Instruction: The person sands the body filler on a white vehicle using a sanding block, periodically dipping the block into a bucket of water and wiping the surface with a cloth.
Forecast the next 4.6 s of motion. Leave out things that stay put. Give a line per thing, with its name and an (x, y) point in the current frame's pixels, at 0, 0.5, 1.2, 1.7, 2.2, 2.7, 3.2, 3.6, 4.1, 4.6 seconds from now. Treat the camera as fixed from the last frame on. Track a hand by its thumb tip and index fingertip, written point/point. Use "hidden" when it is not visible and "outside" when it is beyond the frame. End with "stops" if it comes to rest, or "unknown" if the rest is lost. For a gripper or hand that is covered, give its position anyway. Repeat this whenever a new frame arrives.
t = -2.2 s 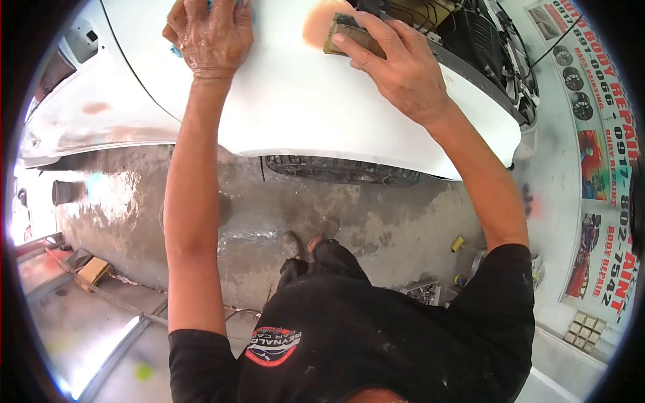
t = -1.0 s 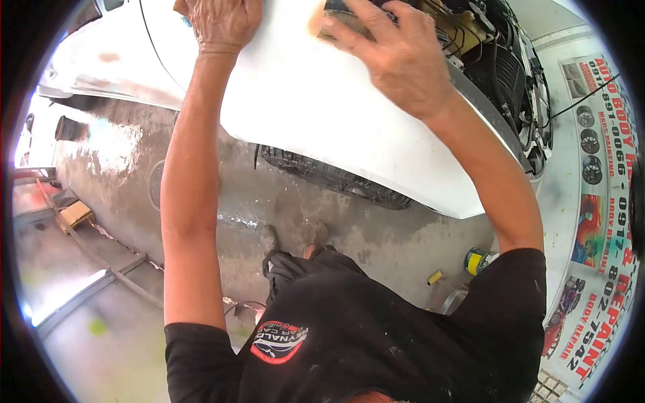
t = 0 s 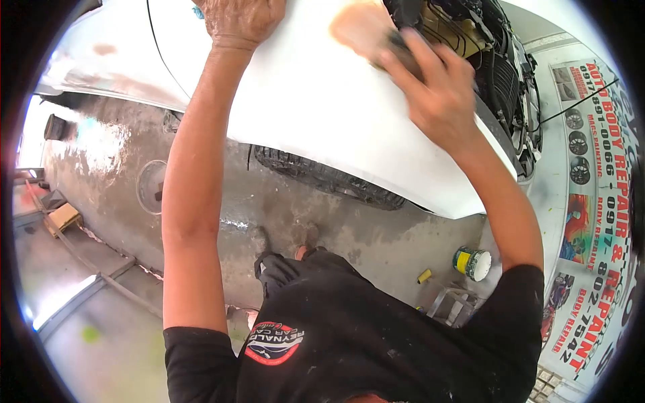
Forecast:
dark sanding block with sandpaper: (401, 55) (404, 52) (432, 92) (384, 36) (360, 20) (473, 192) (456, 162) (431, 169) (401, 237) (392, 265)
blue cloth: (202, 10) outside outside outside outside (415, 98) (348, 26) (337, 26) (385, 61) (396, 64)
left hand: outside outside outside outside outside (429, 118)/(455, 97) (348, 53)/(375, 33) (345, 50)/(370, 34) (381, 94)/(405, 77) (384, 94)/(401, 73)
right hand: (412, 74)/(387, 56) (405, 65)/(377, 47) (424, 109)/(416, 92) (396, 61)/(373, 39) (367, 46)/(347, 27) (461, 201)/(476, 184) (445, 169)/(464, 149) (416, 169)/(447, 162) (397, 238)/(413, 234) (398, 262)/(402, 255)

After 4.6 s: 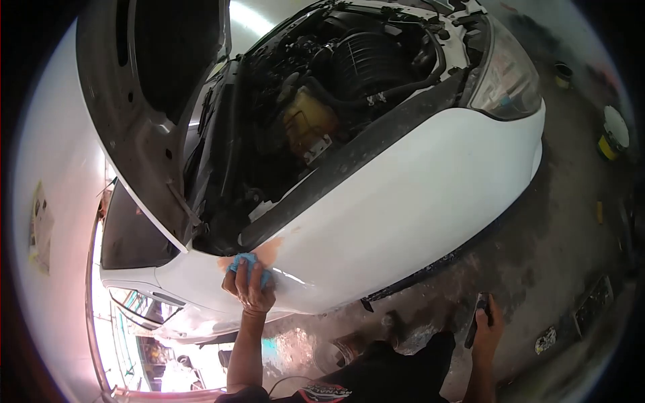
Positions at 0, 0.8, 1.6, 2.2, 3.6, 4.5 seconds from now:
dark sanding block with sandpaper: (478, 318) (469, 310) (236, 292) (220, 275) (231, 282) (244, 278)
blue cloth: (247, 269) (254, 263) (210, 294) (209, 300) stops
left hand: (268, 278)/(256, 264) (275, 271)/(267, 256) (220, 297)/(216, 293) (216, 307)/(209, 305) stops
right hand: (480, 312)/(488, 297) (472, 305)/(478, 289) (236, 296)/(234, 284) (219, 280)/(221, 270) (225, 279)/(228, 269) (234, 268)/(237, 258)

